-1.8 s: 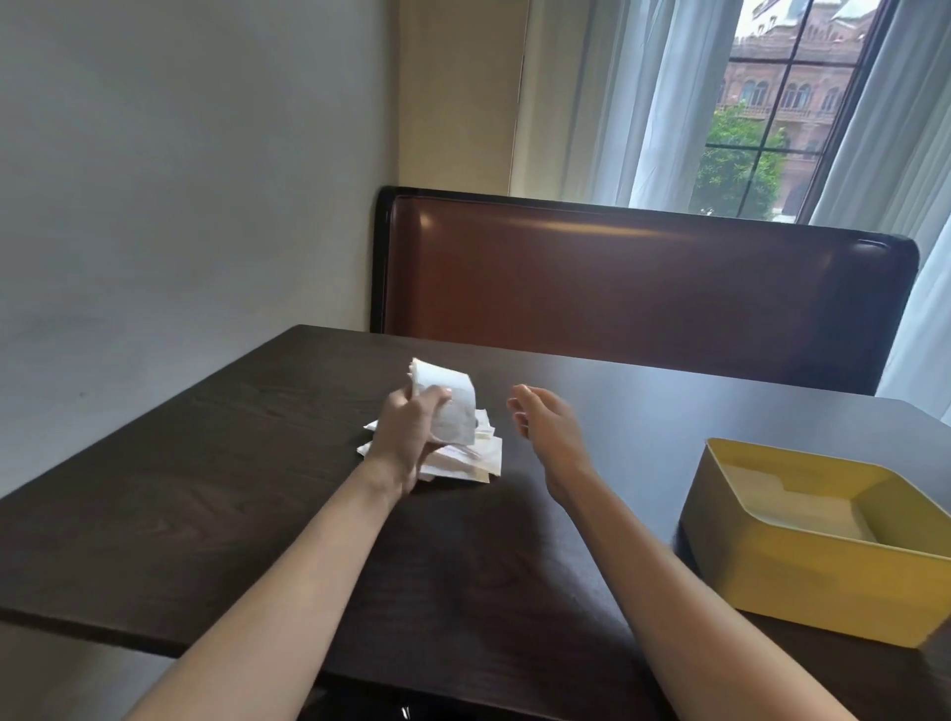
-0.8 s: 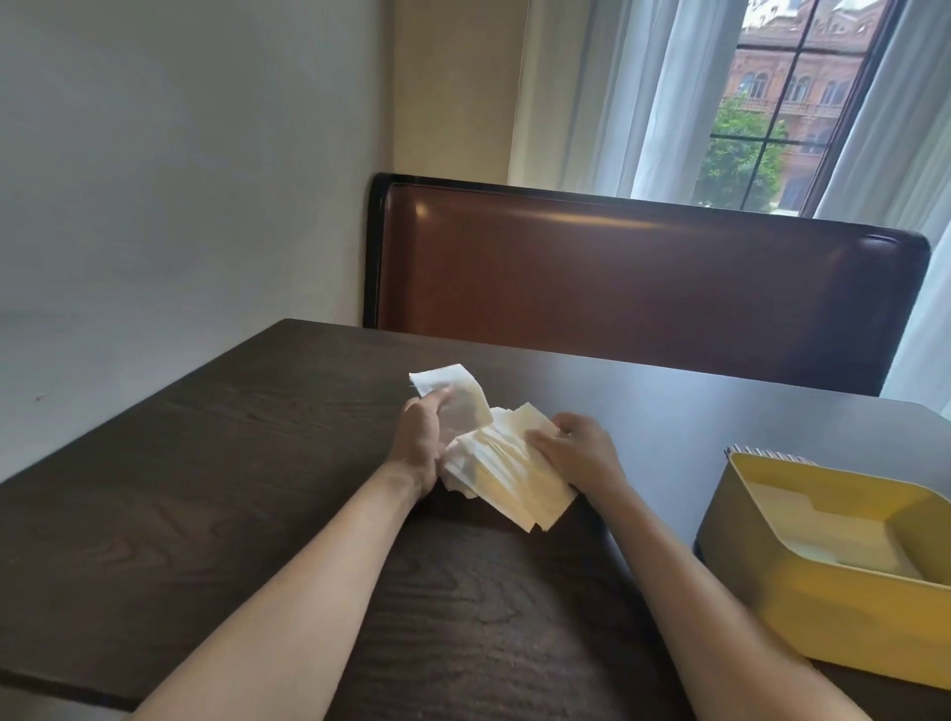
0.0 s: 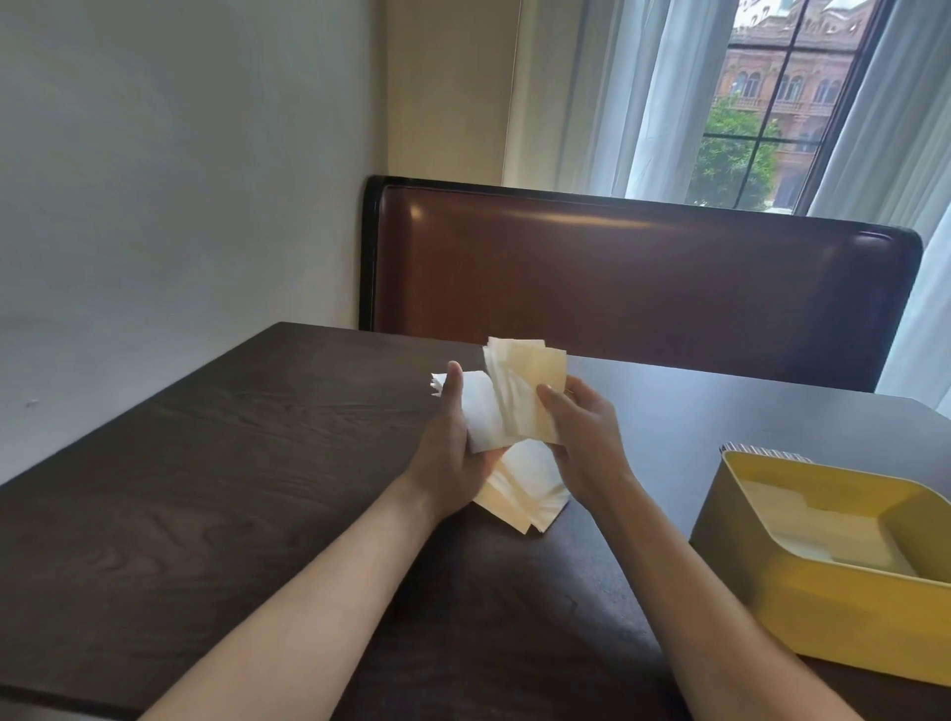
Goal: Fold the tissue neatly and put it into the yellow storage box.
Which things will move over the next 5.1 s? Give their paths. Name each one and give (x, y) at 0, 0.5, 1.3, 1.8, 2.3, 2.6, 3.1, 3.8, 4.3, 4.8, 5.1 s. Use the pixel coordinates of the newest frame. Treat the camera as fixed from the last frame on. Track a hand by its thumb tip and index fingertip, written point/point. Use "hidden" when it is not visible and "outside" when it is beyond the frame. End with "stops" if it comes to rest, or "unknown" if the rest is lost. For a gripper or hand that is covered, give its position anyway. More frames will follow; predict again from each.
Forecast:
stack of folded white tissues: (475, 410) (474, 408) (443, 406) (472, 407) (490, 413) (435, 405) (438, 405) (467, 413) (472, 412) stops
left hand: (459, 363)/(524, 383) (472, 380)/(524, 397) (453, 385)/(475, 387) (462, 356)/(510, 387) (491, 395)/(528, 410) (445, 377)/(464, 382) (442, 377)/(463, 385) (468, 368)/(504, 399) (498, 409)/(516, 402) (452, 370)/(523, 393) (476, 385)/(521, 404)
right hand: (538, 387)/(532, 379) (546, 388)/(540, 415) (510, 446)/(525, 446) (553, 381)/(545, 382) (528, 392)/(518, 400) (509, 433)/(512, 443) (538, 412)/(536, 422) (580, 378)/(569, 380) (519, 411)/(520, 402) (515, 399)/(510, 406) (504, 415)/(507, 416)

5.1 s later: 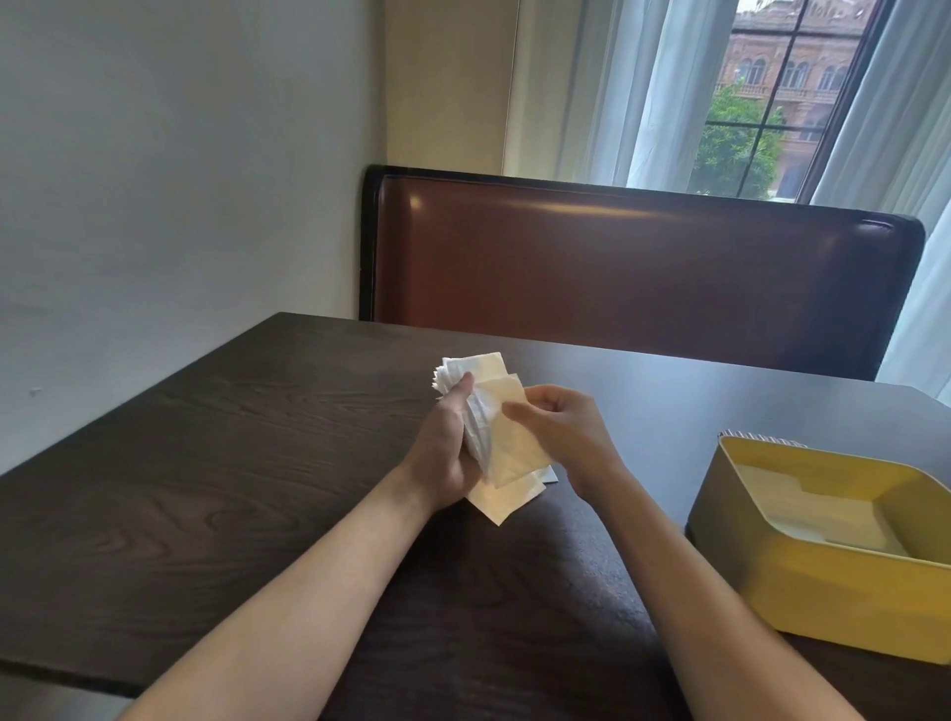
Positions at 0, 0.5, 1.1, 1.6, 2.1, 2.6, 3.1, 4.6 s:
stack of folded white tissues: (474, 401) (427, 394) (471, 403) (485, 403) (425, 391) (431, 392) (445, 399) (444, 400)
left hand: (474, 372)/(519, 391) (422, 368)/(452, 374) (433, 353)/(520, 376) (496, 373)/(534, 404) (427, 366)/(451, 371) (435, 371)/(461, 375) (443, 362)/(472, 381) (440, 379)/(457, 383)
right hand: (503, 402)/(506, 403) (518, 403)/(514, 408) (523, 384)/(510, 376) (508, 394)/(508, 422) (474, 468)/(491, 448) (519, 430)/(531, 419) (568, 395)/(558, 408) (513, 433)/(525, 429)

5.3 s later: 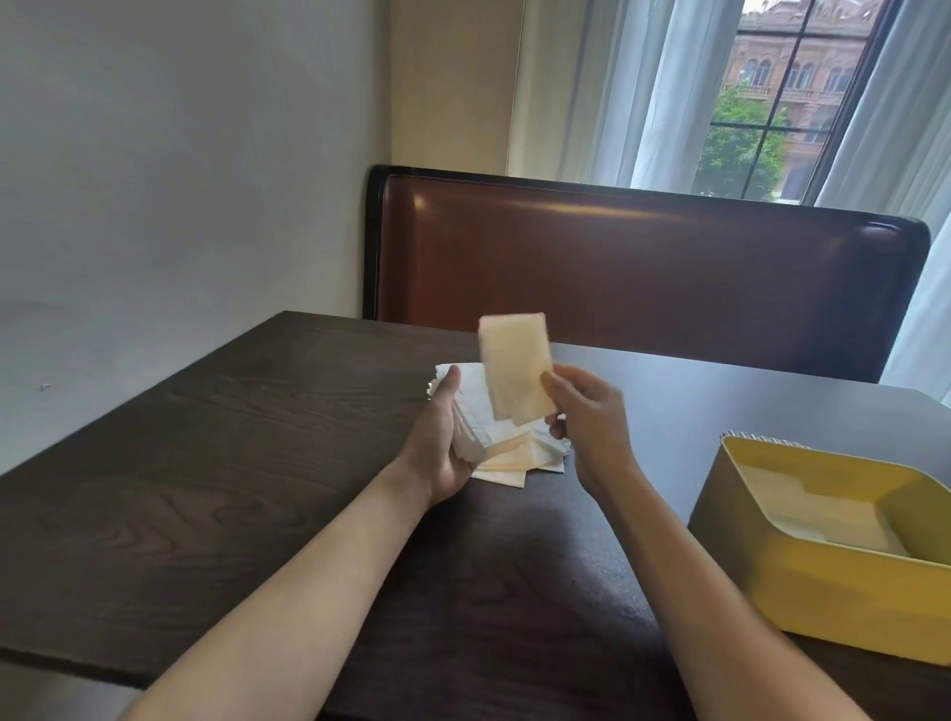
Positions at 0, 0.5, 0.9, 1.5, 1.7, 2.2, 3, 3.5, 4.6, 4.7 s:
stack of folded white tissues: (474, 407) (443, 394) (449, 400) (456, 402) (460, 401) (469, 407) (501, 423) (497, 413) (523, 400) (536, 413)
left hand: (459, 367)/(504, 385) (447, 380)/(454, 380) (448, 385)/(450, 389) (458, 390)/(462, 391) (463, 390)/(464, 393) (453, 383)/(479, 389) (484, 389)/(511, 404) (487, 392)/(498, 396) (515, 407)/(507, 385) (526, 427)/(519, 391)
right hand: (548, 378)/(536, 373) (531, 406)/(534, 405) (527, 410)/(534, 413) (540, 409)/(542, 414) (546, 408)/(546, 409) (580, 374)/(572, 370) (531, 408)/(531, 406) (524, 399)/(519, 402) (546, 399)/(544, 400) (562, 404)/(560, 401)

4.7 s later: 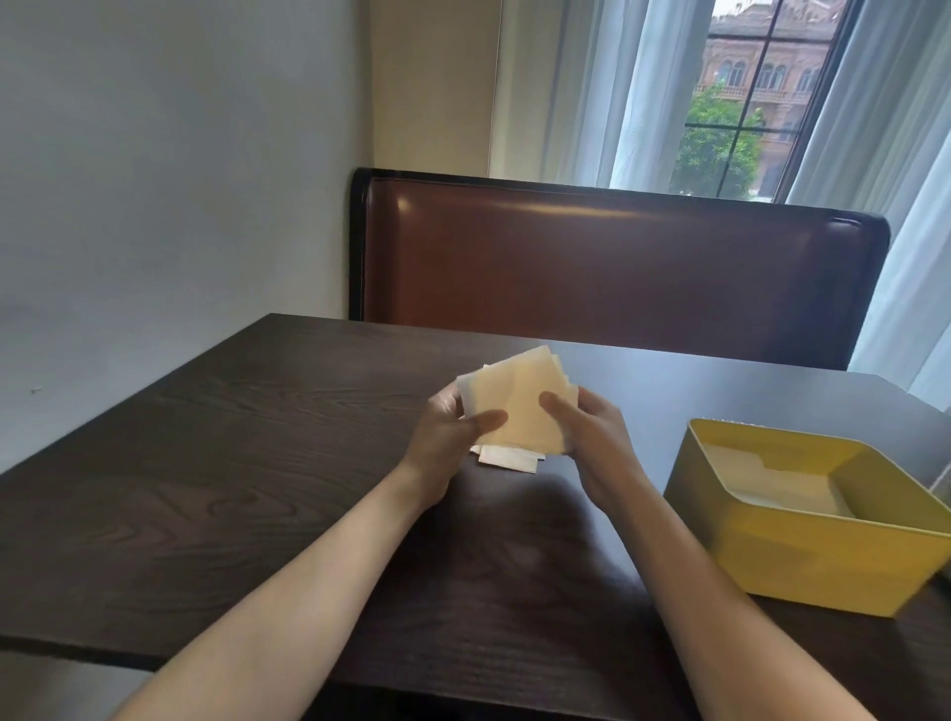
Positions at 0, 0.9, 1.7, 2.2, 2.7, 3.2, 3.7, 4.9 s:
stack of folded white tissues: (517, 403) (569, 463) (562, 465) (566, 471) (576, 436) (572, 457) stops
left hand: (508, 416)/(501, 382) (546, 415)/(545, 402) (518, 418)/(530, 407) (516, 391)/(543, 421) (559, 417)/(544, 395) (561, 452)/(559, 411) (567, 452)/(561, 413) (548, 417)/(558, 410)
right hand: (542, 393)/(540, 391) (591, 399)/(605, 399) (607, 418)/(598, 410) (599, 397)/(576, 428) (592, 412)/(598, 410) (597, 414)/(603, 402) (619, 420)/(598, 412) (620, 400)/(596, 425)

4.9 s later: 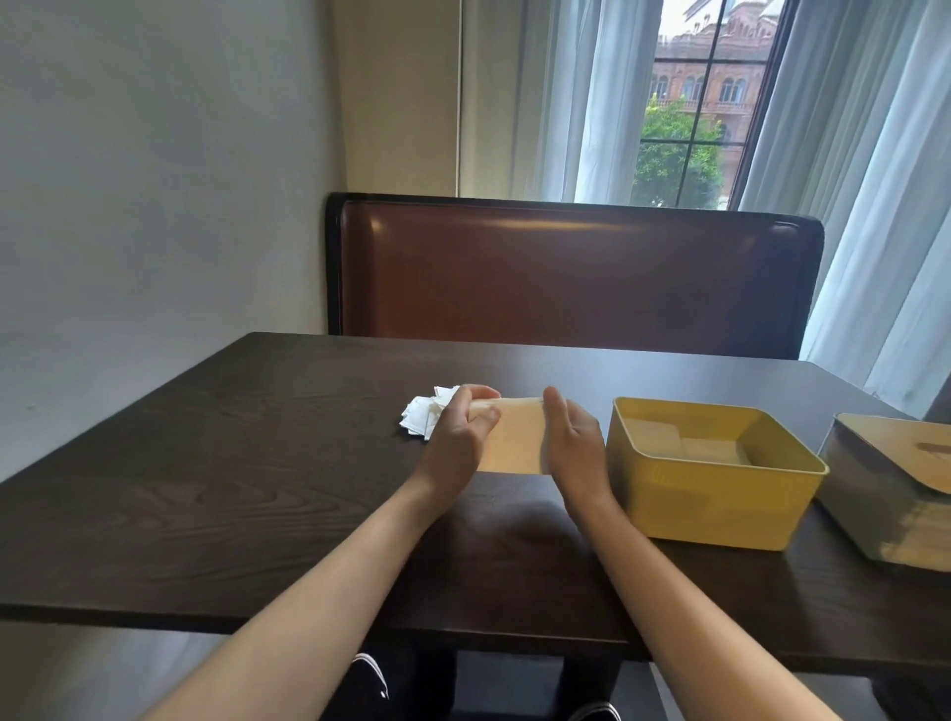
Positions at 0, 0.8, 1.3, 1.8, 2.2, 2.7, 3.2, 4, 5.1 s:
stack of folded white tissues: (511, 436) (641, 370) (698, 369) (719, 420) (733, 435) (726, 451) stops
left hand: (494, 405)/(502, 398) (640, 329)/(624, 347) (706, 366)/(700, 372) (737, 429)/(718, 416) (733, 429)/(702, 427) (723, 345)/(709, 389) (706, 337)/(730, 403) (434, 323)/(476, 354) (466, 388)/(466, 399)
right hand: (554, 386)/(536, 410) (675, 315)/(669, 338) (731, 338)/(727, 358) (785, 346)/(779, 353) (787, 354)/(783, 356) (776, 360)/(776, 359) (768, 345)/(761, 345) (533, 330)/(510, 353) (486, 379)/(485, 369)

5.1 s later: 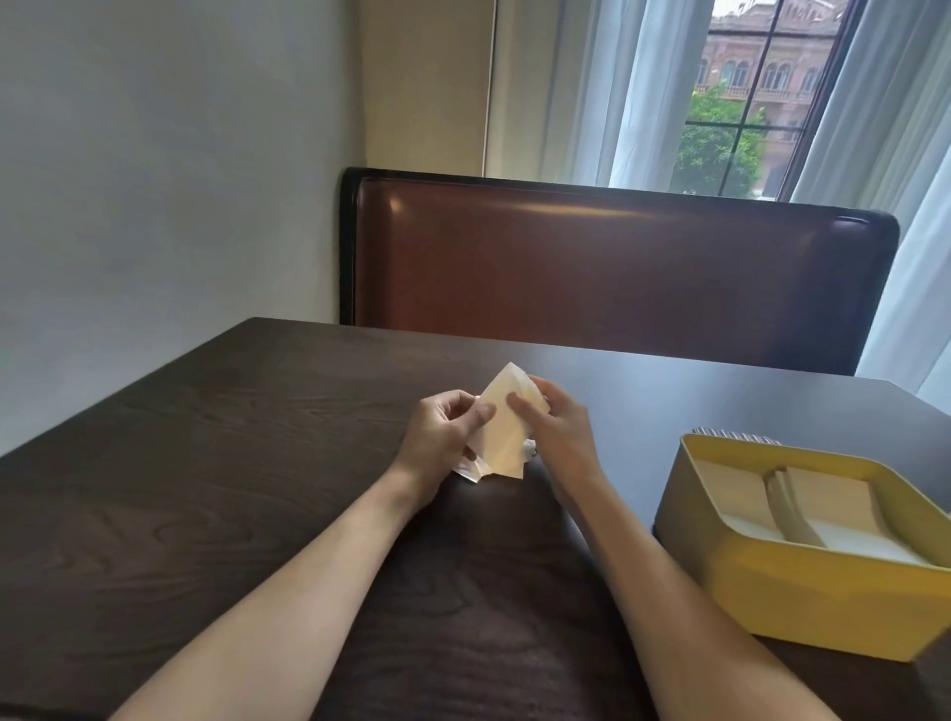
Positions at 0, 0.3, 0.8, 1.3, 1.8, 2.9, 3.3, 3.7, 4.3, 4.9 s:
small stack of white tissues: (505, 409) (441, 407) (434, 387) (432, 393) (431, 397) (400, 403) (394, 404) (404, 403) (364, 390) (366, 390)
folded white tissue: hidden hidden hidden hidden hidden hidden hidden hidden (428, 396) (432, 375)
left hand: (490, 403)/(489, 416) (431, 393)/(455, 392) (426, 378)/(459, 378) (427, 379)/(464, 402) (415, 373)/(452, 373) (374, 353)/(428, 368) (395, 358)/(411, 368) (347, 359)/(426, 367) (341, 372)/(385, 371) (340, 368)/(384, 365)
right hand: (515, 393)/(514, 380) (499, 428)/(511, 412) (529, 419)/(523, 410) (535, 411)/(532, 405) (493, 396)/(485, 399) (438, 353)/(435, 356) (460, 389)/(463, 376) (421, 386)/(438, 358) (443, 372)/(442, 372) (435, 372)/(441, 379)

